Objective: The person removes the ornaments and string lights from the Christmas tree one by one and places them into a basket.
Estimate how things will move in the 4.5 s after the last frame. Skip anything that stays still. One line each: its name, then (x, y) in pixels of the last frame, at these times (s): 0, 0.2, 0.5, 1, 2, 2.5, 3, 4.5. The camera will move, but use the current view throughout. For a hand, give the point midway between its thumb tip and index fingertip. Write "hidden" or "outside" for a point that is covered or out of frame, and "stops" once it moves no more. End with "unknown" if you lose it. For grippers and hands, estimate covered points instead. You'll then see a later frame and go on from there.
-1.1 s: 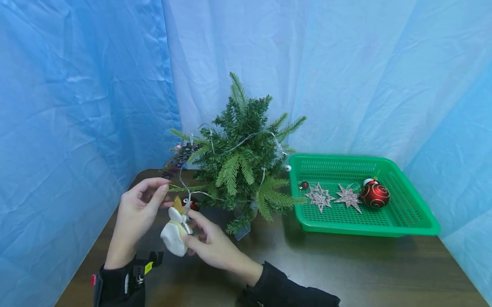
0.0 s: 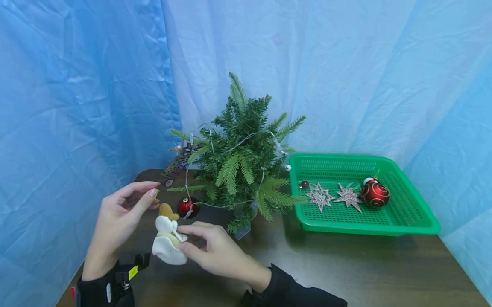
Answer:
white and gold angel ornament: (168, 237) (175, 232) (185, 229) (241, 232) (337, 184) (325, 185) (324, 194) (324, 212)
left hand: (156, 189) (152, 187) (149, 189) (185, 199) (309, 223) (318, 232) (310, 226) (309, 227)
right hand: (176, 236) (182, 231) (194, 229) (252, 228) (345, 180) (324, 180) (316, 189) (306, 199)

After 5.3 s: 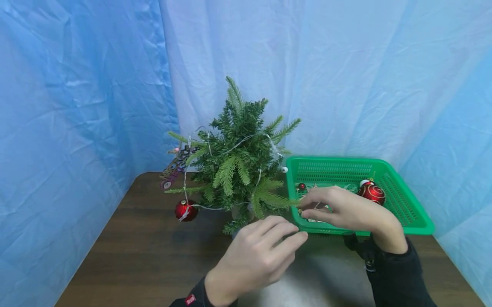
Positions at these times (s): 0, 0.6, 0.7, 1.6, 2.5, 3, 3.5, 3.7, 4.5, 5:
Merry Christmas sign ornament: (177, 165) (177, 165) (177, 165) (177, 165) (178, 166) (182, 165) (178, 164) (171, 162) (164, 159) (148, 171)
left hand: (298, 239) (251, 218) (242, 212) (170, 157) (181, 148) (180, 146) (173, 141) (170, 138) (160, 133) (140, 151)
right hand: (299, 213) (279, 247) (271, 248) (210, 256) (155, 225) (165, 194) (173, 189) (171, 183) (158, 177) (148, 188)

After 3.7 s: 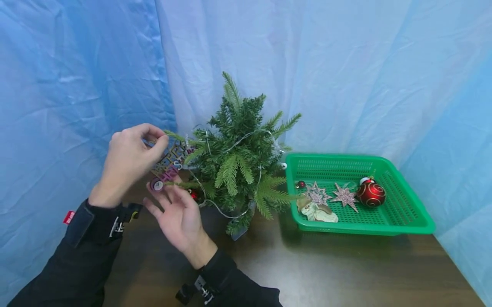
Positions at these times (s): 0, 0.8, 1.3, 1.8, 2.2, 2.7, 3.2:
Merry Christmas sign ornament: (171, 163) (163, 160) (146, 173) (137, 179) (160, 187) (216, 196) (275, 185)
left hand: (166, 137) (155, 133) (134, 152) (124, 166) (141, 174) (184, 183) (242, 191)
right hand: (169, 185) (155, 179) (145, 191) (141, 201) (161, 212) (222, 217) (297, 190)

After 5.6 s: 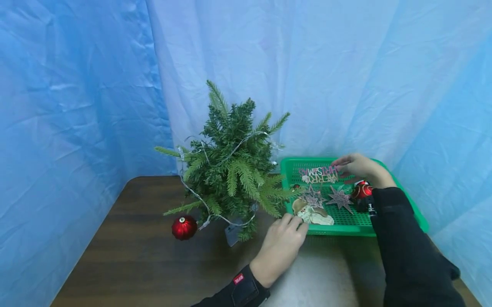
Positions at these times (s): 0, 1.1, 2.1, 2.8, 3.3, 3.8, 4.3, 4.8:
Merry Christmas sign ornament: (319, 175) (317, 192) stops
left hand: (299, 227) (295, 226) (295, 227) (314, 252) (266, 257) (207, 221) (185, 202) (176, 203)
right hand: (331, 167) (330, 183) (331, 184) (318, 166) (310, 180) (299, 208) (223, 246) (193, 250)

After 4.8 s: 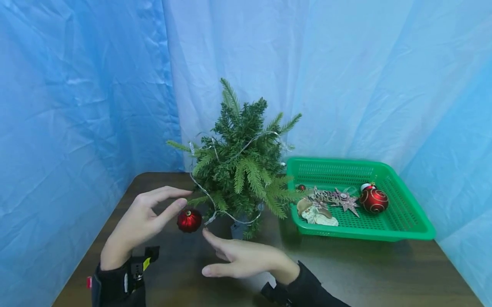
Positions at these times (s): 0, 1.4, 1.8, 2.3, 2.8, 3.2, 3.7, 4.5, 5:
red ribbed ball ornament: (189, 220) (196, 229) (196, 229) (193, 231) (192, 229) (192, 228) (196, 225) (203, 255) (267, 214)
left hand: (186, 198) (190, 205) (187, 203) (181, 204) (179, 205) (180, 206) (175, 207) (170, 220) (222, 207)
right hand: (201, 246) (193, 228) (192, 228) (191, 229) (190, 230) (190, 230) (190, 228) (194, 253) (260, 213)

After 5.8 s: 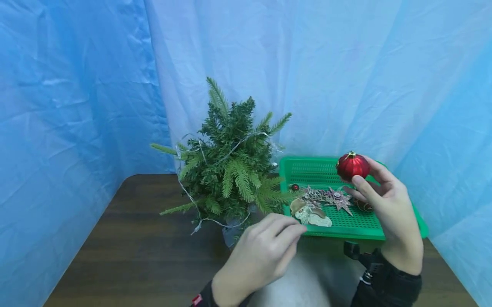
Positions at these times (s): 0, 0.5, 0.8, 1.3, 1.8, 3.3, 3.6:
red ribbed ball ornament: (353, 167) (344, 171) (344, 185) (343, 192) (341, 205) (340, 218) (340, 218)
left hand: (299, 232) (300, 231) (301, 231) (303, 232) (302, 233) (318, 247) (294, 217)
right hand: (352, 168) (343, 168) (338, 181) (336, 190) (332, 205) (315, 171) (302, 159)

